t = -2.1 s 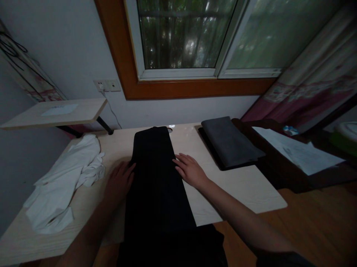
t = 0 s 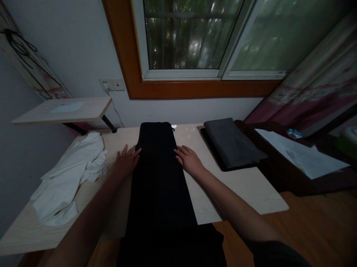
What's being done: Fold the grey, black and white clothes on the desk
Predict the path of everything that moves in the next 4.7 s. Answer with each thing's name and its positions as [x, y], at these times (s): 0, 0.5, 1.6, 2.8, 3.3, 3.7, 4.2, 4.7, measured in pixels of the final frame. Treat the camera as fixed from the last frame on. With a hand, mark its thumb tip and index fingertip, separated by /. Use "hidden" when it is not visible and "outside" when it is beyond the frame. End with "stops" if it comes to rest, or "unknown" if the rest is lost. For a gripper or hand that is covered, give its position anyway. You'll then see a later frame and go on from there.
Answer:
black trousers: [160, 178] [160, 178] [160, 179] [157, 171] [159, 170] [160, 171] stops
left hand: [138, 157]/[141, 149] [145, 150]/[147, 142] [143, 167]/[147, 157] [142, 154]/[144, 146] [169, 185]/[174, 173] [163, 199]/[172, 187] [128, 180]/[140, 177] [137, 192]/[146, 182]
right hand: [177, 157]/[174, 150] [174, 148]/[170, 143] [178, 158]/[175, 151] [169, 164]/[169, 153] [175, 165]/[174, 154] [176, 164]/[173, 155] [187, 166]/[175, 163] [186, 179]/[179, 176]

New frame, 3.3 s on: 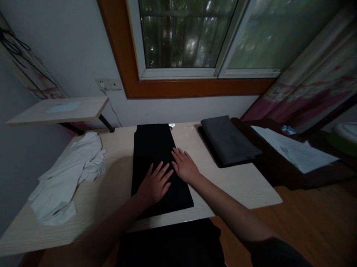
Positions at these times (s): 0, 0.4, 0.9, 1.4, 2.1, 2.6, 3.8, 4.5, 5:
black trousers: [157, 168] [158, 169] [158, 171] [159, 171] [158, 170] [160, 169] [156, 165] [157, 176] [156, 176]
left hand: [168, 182]/[172, 170] [161, 196]/[170, 184] [127, 179]/[139, 175] [136, 190]/[144, 180] [133, 180]/[142, 174] [141, 186]/[151, 184] [137, 157]/[138, 155] [139, 186]/[145, 166] [141, 160]/[135, 147]
right hand: [173, 162]/[171, 152] [174, 162]/[171, 153] [184, 163]/[173, 161] [183, 176]/[177, 173] [185, 175]/[179, 174] [186, 174]/[180, 172] [180, 151]/[178, 149] [184, 196]/[177, 195] [175, 158]/[172, 157]

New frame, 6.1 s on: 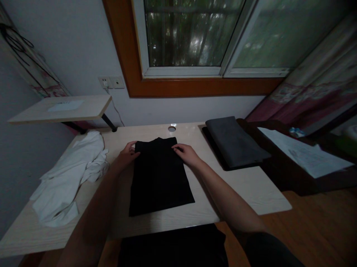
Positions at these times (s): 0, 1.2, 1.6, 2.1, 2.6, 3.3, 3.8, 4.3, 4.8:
black trousers: [160, 177] [163, 179] [163, 179] [162, 179] [162, 178] [163, 170] stops
left hand: [140, 153]/[137, 142] [160, 158]/[162, 148] [153, 156]/[152, 147] [133, 151]/[133, 145] [145, 159]/[140, 143] [137, 151]/[137, 143] [152, 161]/[155, 151] [145, 156]/[144, 146] [138, 153]/[138, 144]
right hand: [175, 150]/[171, 148] [168, 155]/[163, 146] [172, 153]/[171, 143] [182, 147]/[180, 143] [176, 157]/[174, 145] [182, 150]/[180, 140] [171, 159]/[167, 152] [177, 153]/[175, 146] [182, 149]/[178, 144]

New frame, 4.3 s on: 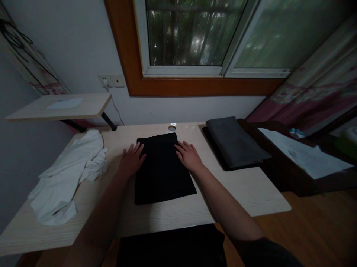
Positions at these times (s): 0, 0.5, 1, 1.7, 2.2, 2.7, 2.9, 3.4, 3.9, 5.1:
black trousers: [162, 169] [162, 170] [161, 170] [161, 172] [160, 172] [161, 172] [161, 172] [161, 171] [161, 172] [160, 154]
left hand: [145, 155]/[143, 145] [138, 152]/[138, 143] [140, 153]/[140, 144] [141, 153]/[144, 149] [150, 160]/[153, 151] [149, 159]/[152, 150] [147, 157]/[152, 149] [145, 155]/[146, 146] [135, 152]/[134, 144] [146, 149]/[139, 134]
right hand: [177, 153]/[175, 146] [182, 149]/[178, 143] [177, 152]/[171, 148] [176, 154]/[171, 151] [166, 161]/[161, 150] [172, 154]/[170, 146] [173, 154]/[171, 146] [175, 153]/[173, 145] [184, 149]/[182, 144] [177, 147]/[176, 144]

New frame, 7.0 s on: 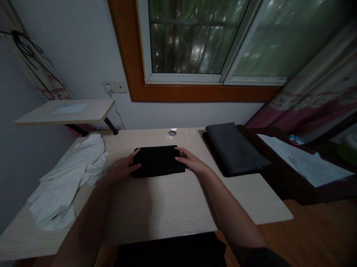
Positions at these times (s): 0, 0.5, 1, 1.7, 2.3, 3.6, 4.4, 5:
black trousers: [159, 161] [158, 165] [157, 162] [160, 173] [159, 167] stops
left hand: [141, 164]/[138, 150] [141, 167]/[138, 150] [140, 160]/[135, 146] [140, 165]/[141, 153] [134, 155]/[135, 147] [136, 157]/[135, 150] [137, 155]/[134, 156] [135, 154]/[133, 153]
right hand: [176, 159]/[174, 149] [178, 168]/[176, 167] [177, 161]/[174, 153] [178, 163]/[175, 153] [180, 153]/[179, 146] [181, 151]/[181, 155] [179, 156]/[182, 158] [176, 154]/[178, 150]

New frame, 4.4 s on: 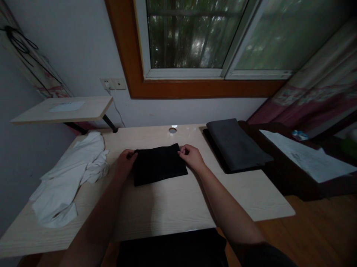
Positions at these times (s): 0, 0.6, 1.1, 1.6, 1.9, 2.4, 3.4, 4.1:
black trousers: [159, 164] [159, 164] [159, 163] [160, 162] [159, 162] [159, 163] [158, 163] [156, 156]
left hand: [137, 153]/[135, 154] [135, 152]/[133, 151] [135, 152]/[131, 148] [147, 158]/[150, 151] [160, 164]/[160, 155] [149, 160]/[147, 151] [135, 156]/[133, 149] [157, 167]/[160, 157]
right hand: [179, 153]/[183, 155] [176, 152]/[178, 147] [178, 150]/[175, 147] [179, 148]/[177, 139] [166, 160]/[161, 152] [167, 159]/[165, 149] [171, 166]/[167, 156] [164, 173]/[161, 155]

